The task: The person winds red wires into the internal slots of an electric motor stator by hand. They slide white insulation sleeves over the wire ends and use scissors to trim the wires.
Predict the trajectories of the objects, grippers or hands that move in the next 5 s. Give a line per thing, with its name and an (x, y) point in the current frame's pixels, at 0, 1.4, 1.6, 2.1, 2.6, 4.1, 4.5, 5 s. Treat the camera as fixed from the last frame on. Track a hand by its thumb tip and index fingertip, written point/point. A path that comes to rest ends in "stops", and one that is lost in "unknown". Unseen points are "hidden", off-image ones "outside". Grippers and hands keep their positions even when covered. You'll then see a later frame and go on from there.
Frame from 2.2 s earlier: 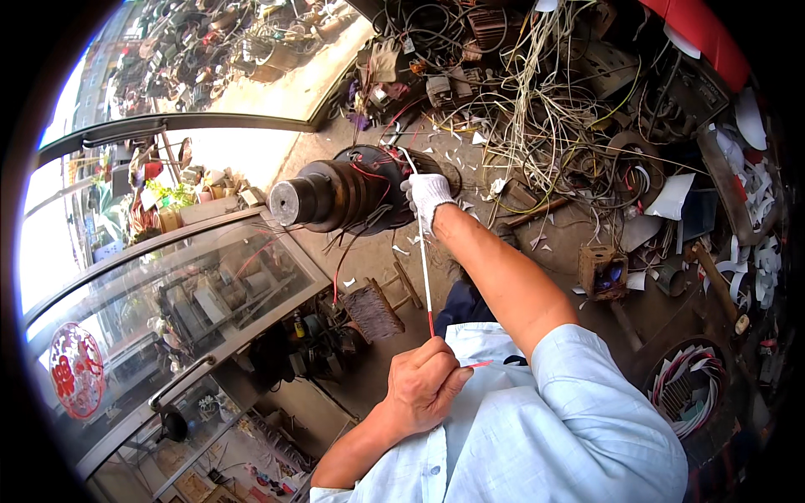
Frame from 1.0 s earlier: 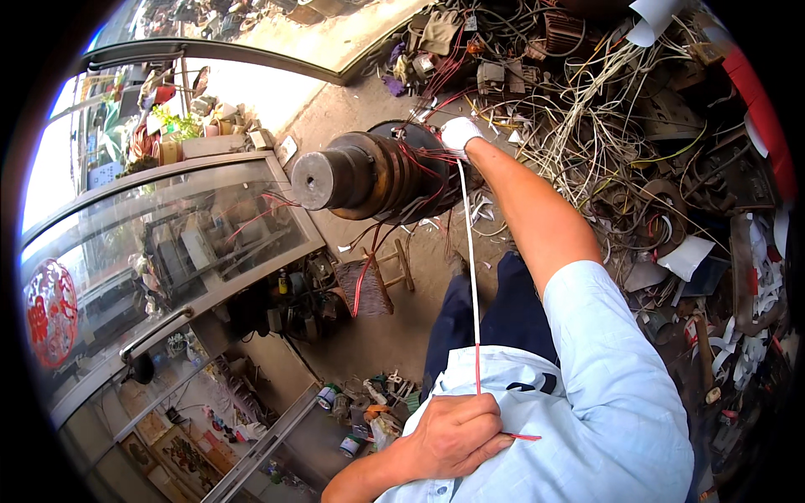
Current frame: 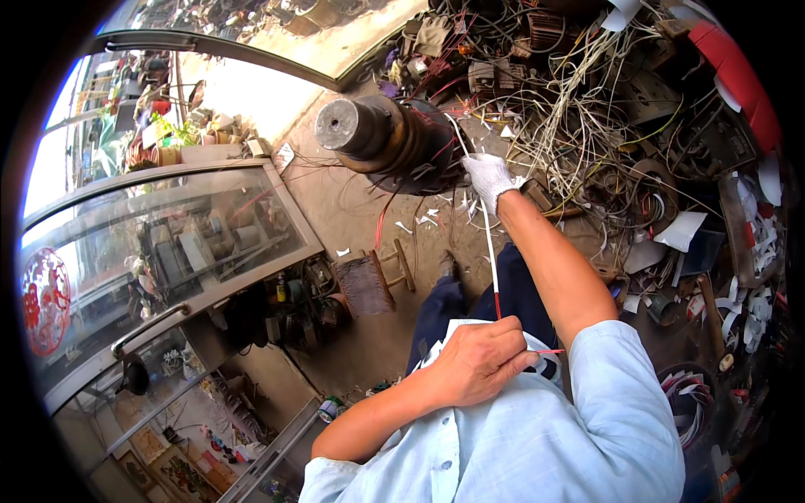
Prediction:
red wire lead with white insulation sleeve: (487, 226) (447, 198) (436, 181) (426, 190) (399, 234) (481, 193) (496, 212) (500, 139)
left hand: (531, 357)/(512, 355) (430, 265)/(433, 246) (411, 244)/(417, 238) (402, 227)/(411, 215) (378, 258)/(379, 246) (400, 225)/(409, 220) (410, 220)/(415, 205) (411, 184)/(413, 170)
right hand: (466, 161)/(461, 164) (413, 283)/(417, 279) (392, 265)/(397, 262) (385, 237)/(389, 236) (389, 237)/(389, 231) (444, 226)/(444, 220) (482, 212)/(479, 202) (526, 153)/(521, 147)

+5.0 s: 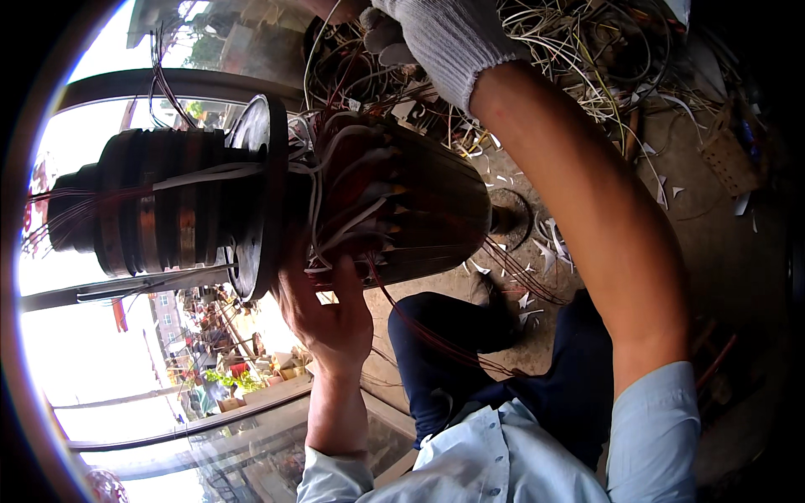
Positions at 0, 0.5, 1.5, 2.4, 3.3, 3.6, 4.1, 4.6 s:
red wire lead with white insulation sleeve: (330, 25) (301, 65) (354, 42) (337, 48) (284, 251) (289, 262) (290, 267) (306, 287)
left hand: (338, 259)/(300, 226) (324, 254)/(293, 224) (296, 229)/(286, 219) (293, 264)/(289, 250) (273, 374)/(276, 371) (302, 381)/(308, 379) (290, 368)/(296, 367) (280, 375)/(284, 374)
right hand: outside (331, 23)/(326, 39) (359, 138)/(343, 120) (327, 99)/(331, 92) (303, 92)/(303, 88) (301, 121)/(306, 126) (303, 129)/(297, 133) (306, 112)/(303, 118)

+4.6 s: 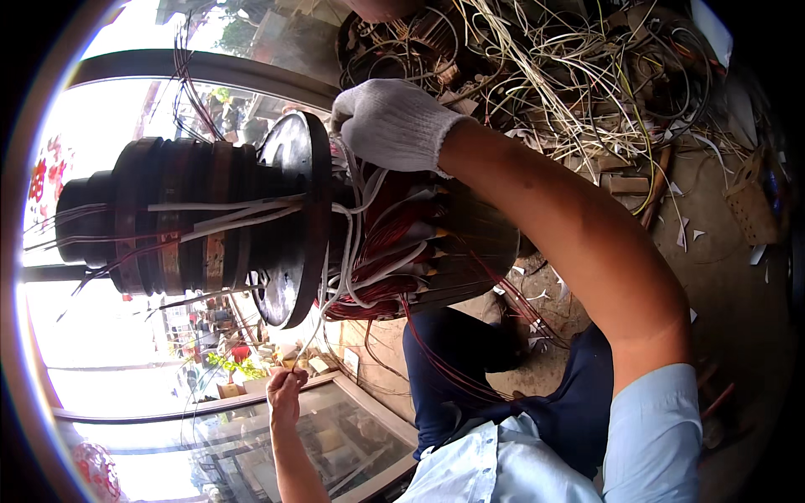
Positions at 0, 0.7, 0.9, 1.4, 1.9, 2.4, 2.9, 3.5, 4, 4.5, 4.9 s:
red wire lead with white insulation sleeve: (330, 299) (313, 328) (276, 363) (361, 351) (409, 317) (403, 313) (379, 310) (348, 296) (314, 298) (334, 288) (356, 264)
left hand: (291, 374)/(296, 373) (217, 404)/(218, 394) (211, 402)/(212, 396) (268, 350)/(252, 334) (335, 249)/(343, 233) (338, 263)/(343, 242) (299, 291)/(282, 264) (230, 258)/(233, 238) (138, 283)/(135, 264) (315, 343)/(295, 335) (336, 282)/(321, 270)
right hand: (348, 127)/(343, 130) (406, 191)/(393, 166) (337, 353)/(292, 348) (380, 345)/(378, 336) (399, 352)/(408, 345) (409, 342)/(421, 337) (399, 335)/(404, 325) (385, 331)/(389, 321) (367, 300)/(341, 273) (416, 316)/(387, 300) (368, 303)/(340, 283)

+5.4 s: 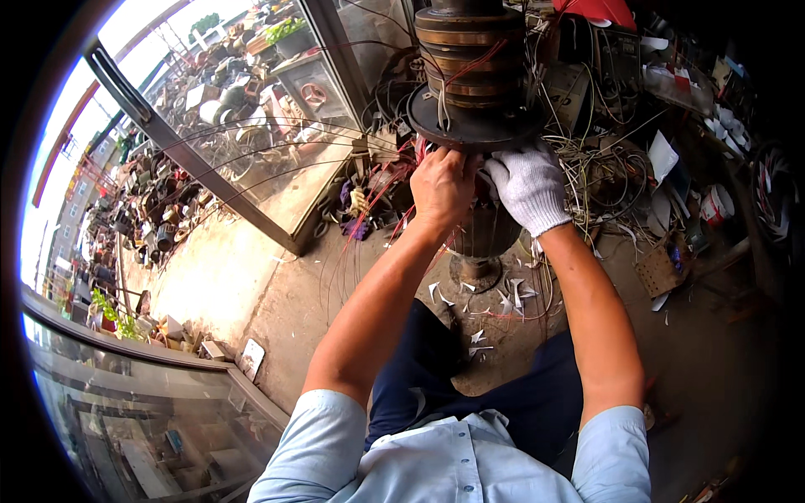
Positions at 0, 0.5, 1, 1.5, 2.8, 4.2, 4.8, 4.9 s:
left hand: (477, 160)/(464, 157) (486, 186)/(470, 161) (430, 311)/(425, 295) (422, 304)/(418, 284) (423, 308)/(413, 279) (433, 328)/(421, 337) (445, 327)/(430, 338) (443, 328)/(431, 337)
right hand: (490, 162)/(500, 158) (519, 202)/(526, 174) (605, 313)/(614, 306) (598, 308)/(605, 302) (599, 314)/(602, 309) stops

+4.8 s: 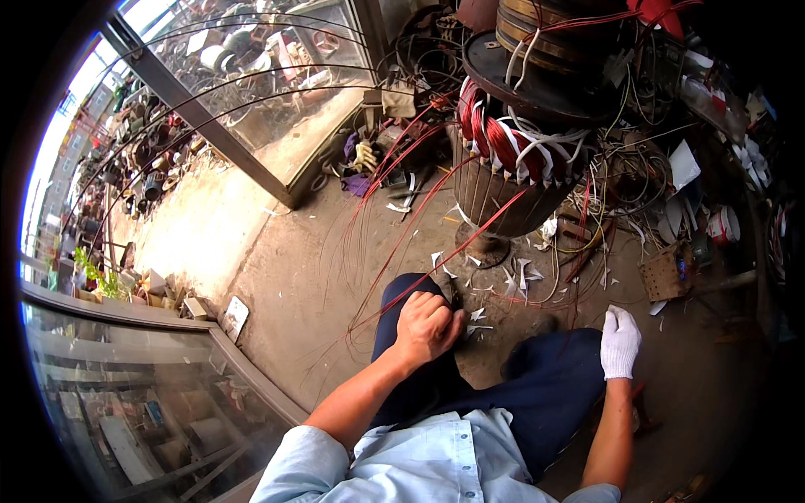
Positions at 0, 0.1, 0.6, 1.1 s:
bunch of thin dark red wire strands: (226, 78) (226, 78) (226, 78) (331, 86)
left hand: (460, 312)/(443, 323) (457, 312)/(445, 322) (471, 138)/(442, 106) (361, 74)/(368, 82)

